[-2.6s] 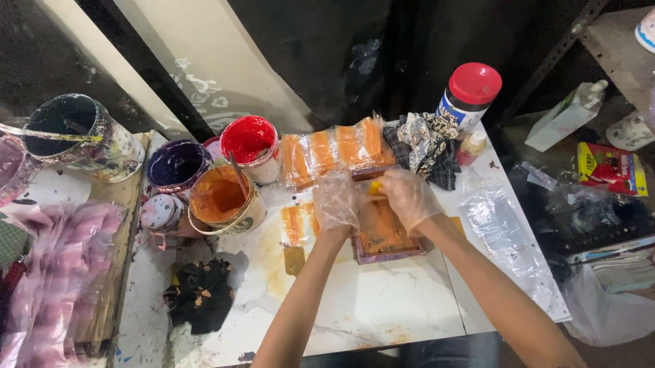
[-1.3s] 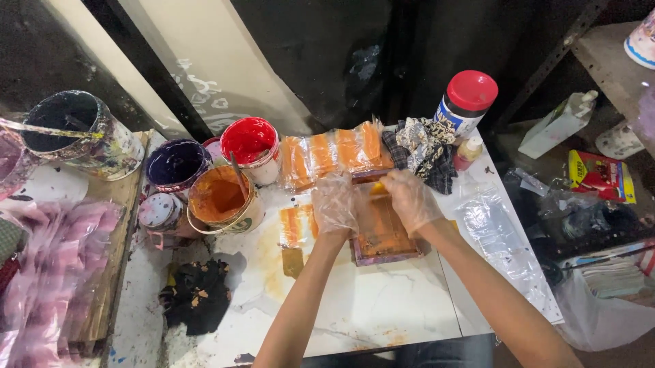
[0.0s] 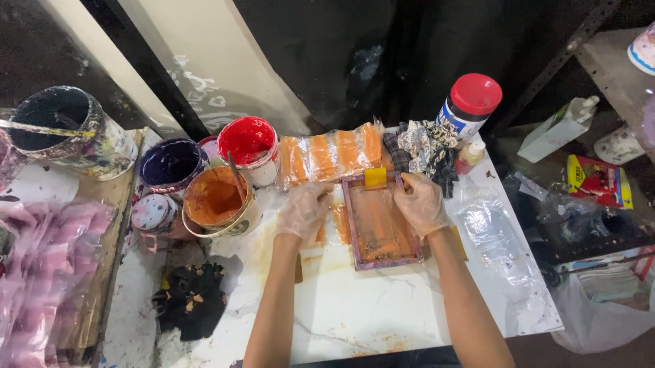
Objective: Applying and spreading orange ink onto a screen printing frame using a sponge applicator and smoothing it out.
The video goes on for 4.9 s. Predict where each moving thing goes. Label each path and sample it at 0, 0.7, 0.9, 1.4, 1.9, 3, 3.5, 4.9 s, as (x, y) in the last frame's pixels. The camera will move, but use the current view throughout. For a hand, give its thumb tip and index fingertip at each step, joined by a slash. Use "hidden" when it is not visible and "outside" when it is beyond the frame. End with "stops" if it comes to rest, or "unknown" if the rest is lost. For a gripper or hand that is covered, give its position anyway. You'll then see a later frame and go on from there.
wooden screen printing frame: (381, 220) (380, 221) (381, 218) (400, 200) (401, 221) (363, 300) stops
yellow sponge applicator: (376, 177) (376, 177) (378, 173) (398, 153) (381, 167) (314, 297) stops
orange-striped plastic sheet: (334, 221) (334, 219) (335, 219) (343, 220) (339, 221) (340, 218) (341, 212) (342, 149)
left hand: (328, 198)/(332, 189) (333, 213)/(333, 197) (332, 216)/(331, 200) (329, 211)/(330, 198) (320, 190)/(322, 183) (297, 195)/(302, 186) (294, 205)/(294, 197) (278, 143)/(290, 129)
right hand: (395, 190)/(400, 179) (393, 198)/(399, 190) (396, 197)/(398, 188) (410, 186)/(411, 172) (408, 190)/(400, 176) (384, 202)/(379, 192) (398, 198)/(396, 192) (394, 119)/(395, 114)

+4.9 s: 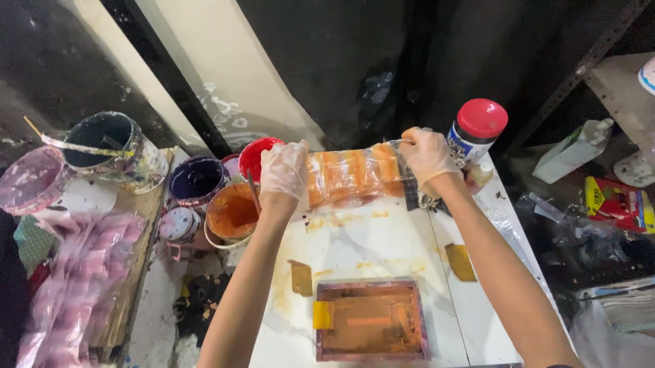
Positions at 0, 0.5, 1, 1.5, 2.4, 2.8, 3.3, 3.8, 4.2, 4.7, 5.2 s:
orange-striped plastic sheet: (351, 172) (354, 171) (360, 155) (360, 175) (362, 156) (355, 168) (360, 170) (356, 169) (355, 169) (356, 171) (345, 175)
black and cream patterned rag: (430, 202) (430, 202) (430, 202) (430, 202) (430, 202) (430, 202) (430, 202) (430, 202) (430, 202) (430, 202) (429, 148)
left hand: (292, 166)/(303, 153) (297, 161)/(301, 149) (345, 142)/(329, 118) (347, 157)/(337, 146) (347, 166)/(349, 130) (322, 154)/(323, 146) (315, 165)/(317, 170) (300, 159)/(311, 149) (304, 147)/(312, 133) (339, 172)/(337, 150) (372, 155)/(376, 162)
right hand: (402, 143)/(403, 138) (396, 143)/(398, 134) (357, 126)/(360, 112) (388, 139)/(393, 133) (404, 121)/(402, 106) (400, 141)/(400, 134) (397, 144)/(399, 137) (396, 146)/(400, 139) (404, 133)/(402, 122) (375, 148)/(374, 142) (446, 141)/(428, 164)

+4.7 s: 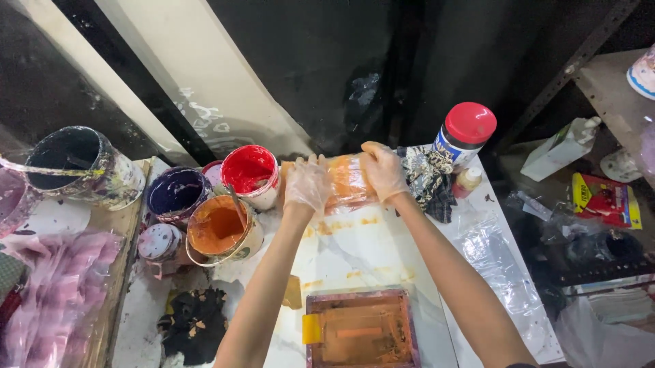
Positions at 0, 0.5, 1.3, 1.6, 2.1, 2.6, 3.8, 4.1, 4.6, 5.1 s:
black and cream patterned rag: (427, 172) (410, 168) (461, 186) (500, 181) (372, 213) (352, 219) (348, 223) (304, 231) (372, 216) (317, 273)
left hand: (325, 181)/(323, 158) (359, 163)/(363, 170) (440, 178)/(450, 160) (466, 203)/(461, 152) (345, 201)/(353, 185) (292, 224)/(303, 215) (289, 228)/(296, 224) (284, 230)/(289, 229) (278, 233)/(300, 229) (270, 221)/(294, 227)
right hand: (363, 154)/(362, 148) (434, 149)/(417, 172) (456, 194)/(466, 175) (515, 183)/(512, 167) (375, 217)/(383, 215) (341, 240)/(346, 230) (334, 237)/(335, 242) (295, 250)/(302, 250) (357, 234)/(363, 234) (332, 285)/(338, 290)

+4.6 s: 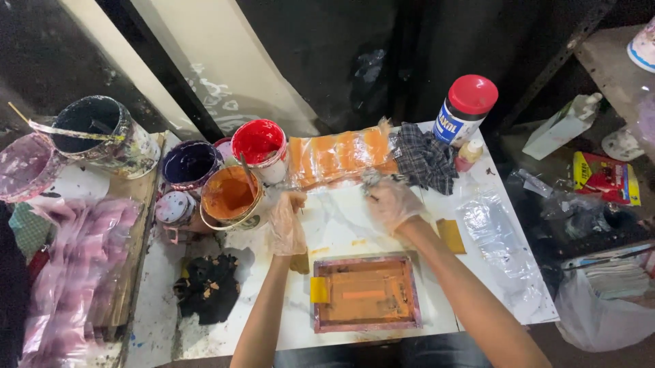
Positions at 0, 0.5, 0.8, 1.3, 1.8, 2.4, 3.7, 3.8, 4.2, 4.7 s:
black and cream patterned rag: (377, 183) (325, 234) (383, 224) (312, 226) (395, 197) (396, 189) (383, 206) (370, 205) (381, 206) (420, 177)
left hand: (286, 200)/(307, 198) (279, 187)/(302, 194) (276, 188)/(302, 196) (277, 191)/(303, 198) (282, 196)/(305, 201) (300, 197)/(310, 203) (305, 199)/(310, 203) (305, 199)/(310, 203) (311, 201)/(314, 203) (413, 211)/(392, 152)
right hand: (362, 202)/(367, 203) (338, 248)/(344, 253) (397, 237)/(401, 250) (328, 255)/(324, 260) (397, 224)/(392, 226) (387, 214)/(382, 209) (376, 247)/(371, 237) (364, 244)/(361, 234) (374, 191)/(373, 202) (404, 172)/(407, 168)

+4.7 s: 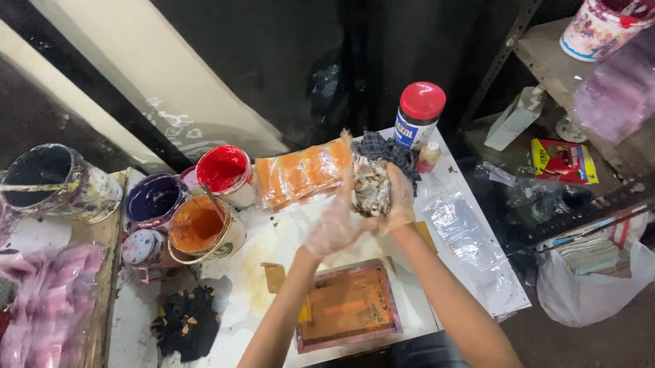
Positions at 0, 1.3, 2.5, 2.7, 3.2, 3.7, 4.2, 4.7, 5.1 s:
black and cream patterned rag: (370, 187) (397, 154) stops
left hand: (375, 218)/(350, 163) (388, 166)/(383, 133) (351, 144)/(340, 125) (337, 140)/(333, 152) (315, 132)/(301, 122) (356, 163)/(354, 155) (435, 198)/(422, 194) (420, 196)/(417, 203) (441, 159)/(441, 161)
right hand: (368, 178)/(371, 175) (406, 173)/(406, 183) (389, 163)/(395, 187) (382, 156)/(379, 172) (326, 202)/(322, 202) (389, 164)/(389, 164) (464, 176)/(465, 170) (460, 196)/(462, 196) (463, 188)/(456, 188)

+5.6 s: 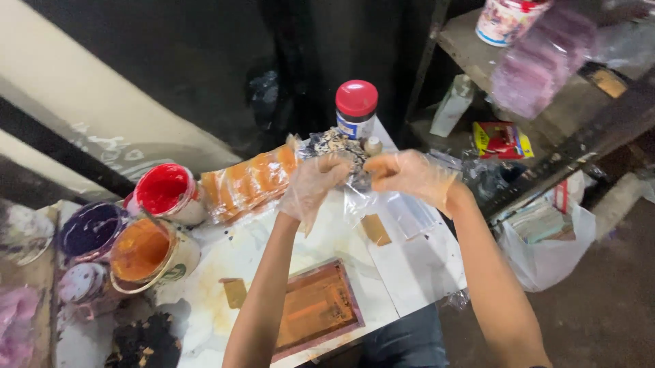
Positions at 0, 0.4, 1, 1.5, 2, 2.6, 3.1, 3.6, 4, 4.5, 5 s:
clear plastic sheet: (358, 196) (305, 220) (273, 236) (279, 238) (280, 241) (286, 239) (289, 238) (286, 236) (293, 236) (292, 236) (286, 238)
left hand: (351, 169)/(350, 170) (280, 196)/(281, 203) (224, 223)/(229, 224) (235, 251)/(233, 240) (222, 253)/(224, 243) (239, 258)/(232, 244) (240, 258)/(235, 247) (229, 246)/(226, 242) (251, 243)/(249, 235) (246, 245)/(245, 236) (232, 214)/(236, 233)
right hand: (371, 191)/(363, 174) (321, 227)/(310, 206) (311, 227)/(311, 221) (320, 223)/(318, 218) (321, 215)/(322, 207) (333, 203)/(332, 196) (339, 203)/(338, 196) (346, 195)/(350, 207) (337, 206)/(339, 203) (337, 208)/(336, 206) (325, 199)/(324, 209)

